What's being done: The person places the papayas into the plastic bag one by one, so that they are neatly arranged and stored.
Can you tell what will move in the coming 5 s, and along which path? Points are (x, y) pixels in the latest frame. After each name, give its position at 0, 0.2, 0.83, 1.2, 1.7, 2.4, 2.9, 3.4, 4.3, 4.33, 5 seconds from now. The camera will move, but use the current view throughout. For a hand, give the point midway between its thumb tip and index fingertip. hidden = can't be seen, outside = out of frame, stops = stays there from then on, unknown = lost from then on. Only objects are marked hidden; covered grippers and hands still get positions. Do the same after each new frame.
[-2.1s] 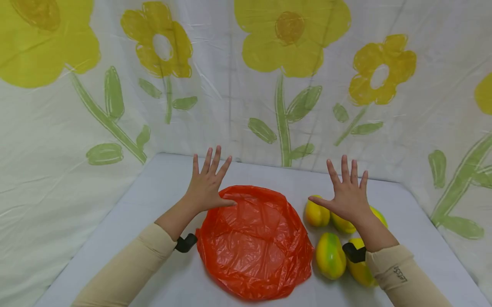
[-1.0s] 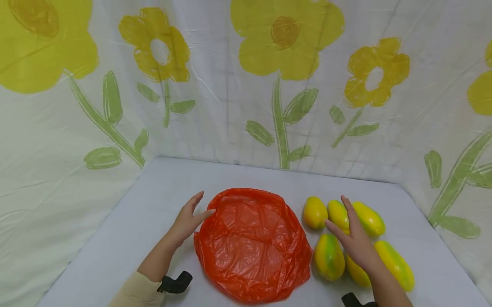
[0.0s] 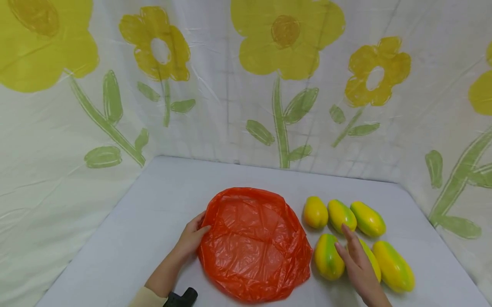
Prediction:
yellow-green papaya: (329, 258) (329, 258) (324, 255) (321, 255) (321, 254) (322, 255) (323, 253) (311, 236) (265, 209) (262, 208) (230, 206)
right hand: (335, 231) (333, 233) (328, 237) (325, 236) (327, 237) (329, 239) (331, 238) (319, 220) (269, 195) (267, 195) (236, 194)

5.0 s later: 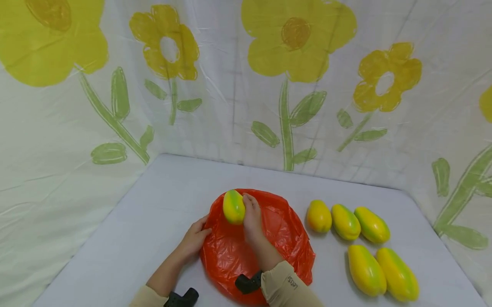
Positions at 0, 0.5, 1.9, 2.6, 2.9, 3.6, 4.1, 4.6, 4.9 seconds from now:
yellow-green papaya: (234, 207) (226, 213) stops
right hand: (240, 195) (233, 201) (230, 203) (235, 203) (242, 200) (299, 190) (332, 194) (334, 203) (328, 206)

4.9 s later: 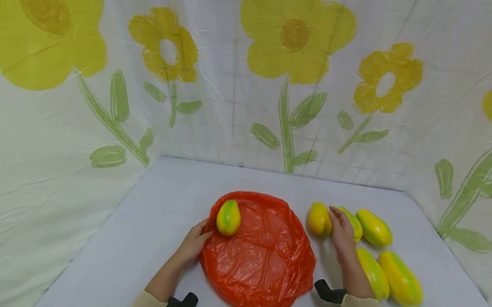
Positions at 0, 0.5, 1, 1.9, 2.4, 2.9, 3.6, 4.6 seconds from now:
yellow papaya: (320, 219) (315, 218) (314, 218) (315, 219) (314, 219) (312, 219) (312, 219) (308, 207)
right hand: (329, 209) (320, 213) (322, 212) (327, 213) (323, 211) (317, 209) (319, 209) (316, 197)

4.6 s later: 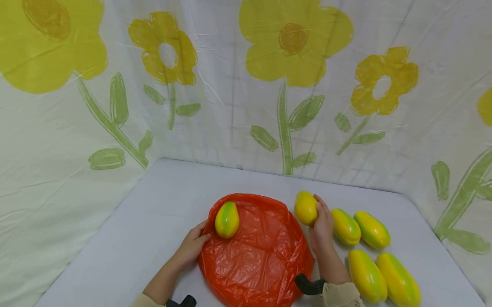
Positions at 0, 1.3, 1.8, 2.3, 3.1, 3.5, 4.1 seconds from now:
yellow papaya: (306, 208) (250, 209) (247, 215) stops
right hand: (315, 199) (255, 198) (251, 204) (250, 205) (252, 204) (254, 204) (258, 207)

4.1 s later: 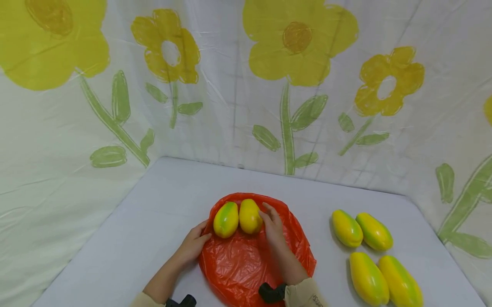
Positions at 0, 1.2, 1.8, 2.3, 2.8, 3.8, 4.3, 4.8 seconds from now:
yellow-green papaya: (370, 278) (370, 278) (370, 278) (370, 278) (362, 277) (356, 274) stops
right hand: (259, 207) (351, 227) (378, 246) (373, 252) (368, 259) (361, 255) stops

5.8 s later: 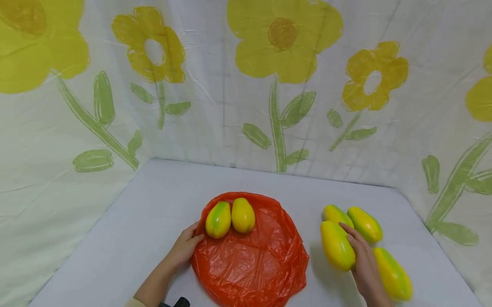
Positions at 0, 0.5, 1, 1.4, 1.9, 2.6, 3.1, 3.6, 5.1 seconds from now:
yellow-green papaya: (337, 246) (312, 220) (285, 210) (266, 211) (263, 213) (263, 217) stops
right hand: (342, 226) (316, 204) (288, 196) (270, 196) (265, 199) (265, 202) (265, 203) (265, 202) (336, 194)

